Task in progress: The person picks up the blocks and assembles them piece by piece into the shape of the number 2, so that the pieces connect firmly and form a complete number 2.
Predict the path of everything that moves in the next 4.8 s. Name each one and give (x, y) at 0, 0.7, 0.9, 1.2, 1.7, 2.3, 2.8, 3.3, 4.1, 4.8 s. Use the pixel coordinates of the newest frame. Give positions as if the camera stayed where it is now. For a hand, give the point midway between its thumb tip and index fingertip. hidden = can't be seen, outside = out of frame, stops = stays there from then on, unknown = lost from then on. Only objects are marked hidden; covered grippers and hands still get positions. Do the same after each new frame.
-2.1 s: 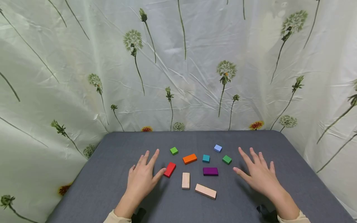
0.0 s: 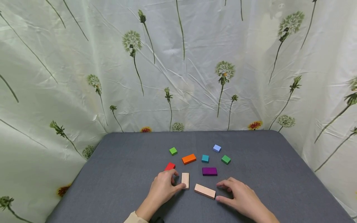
left hand: (181, 183) (182, 185) (182, 186) (183, 187) (183, 187) (182, 186) (180, 185) (179, 185) (174, 188) (176, 192)

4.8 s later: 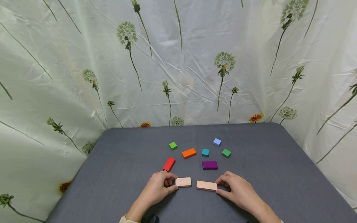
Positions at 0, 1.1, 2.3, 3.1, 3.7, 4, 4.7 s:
short pale wooden block: (184, 182) (188, 188) (188, 191) stops
left hand: (176, 187) (181, 191) (181, 195) stops
right hand: (214, 191) (214, 192) (213, 196) (213, 192) (220, 178) (220, 173) (218, 169)

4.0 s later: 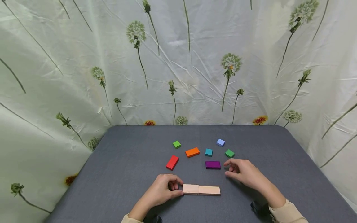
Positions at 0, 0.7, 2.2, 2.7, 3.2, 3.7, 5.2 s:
purple rectangular block: (213, 165) (213, 165) (209, 166) (203, 169) (196, 171) (190, 174) (187, 177)
right hand: (223, 173) (221, 169) (215, 168) (208, 170) (201, 171) (196, 173) (192, 175)

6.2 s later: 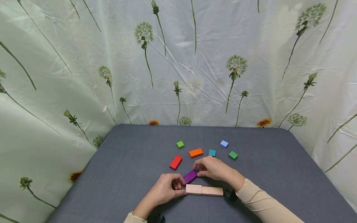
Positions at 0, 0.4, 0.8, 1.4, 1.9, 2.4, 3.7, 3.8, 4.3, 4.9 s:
right hand: (194, 175) (194, 174) (194, 174) (195, 173) (199, 164) (201, 156) (199, 152) (199, 152) (199, 153) (202, 155)

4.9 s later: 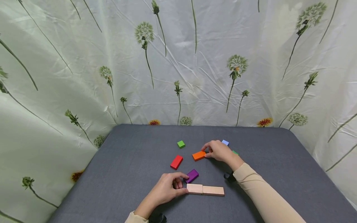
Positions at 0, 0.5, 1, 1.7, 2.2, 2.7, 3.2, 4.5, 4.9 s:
orange rectangular block: (199, 155) (200, 159) (201, 162) (201, 166) stops
right hand: (202, 155) (203, 157) (203, 160) (203, 165) (204, 165) (203, 166) (204, 166) (203, 166) (207, 161)

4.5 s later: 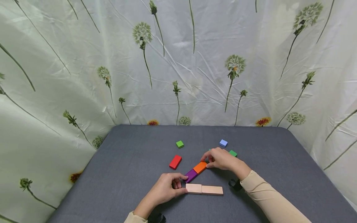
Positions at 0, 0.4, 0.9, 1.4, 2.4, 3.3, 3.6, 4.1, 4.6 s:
right hand: (202, 166) (206, 161) (215, 156) (216, 154) (213, 155) (209, 156) (208, 158) (209, 160) (210, 161)

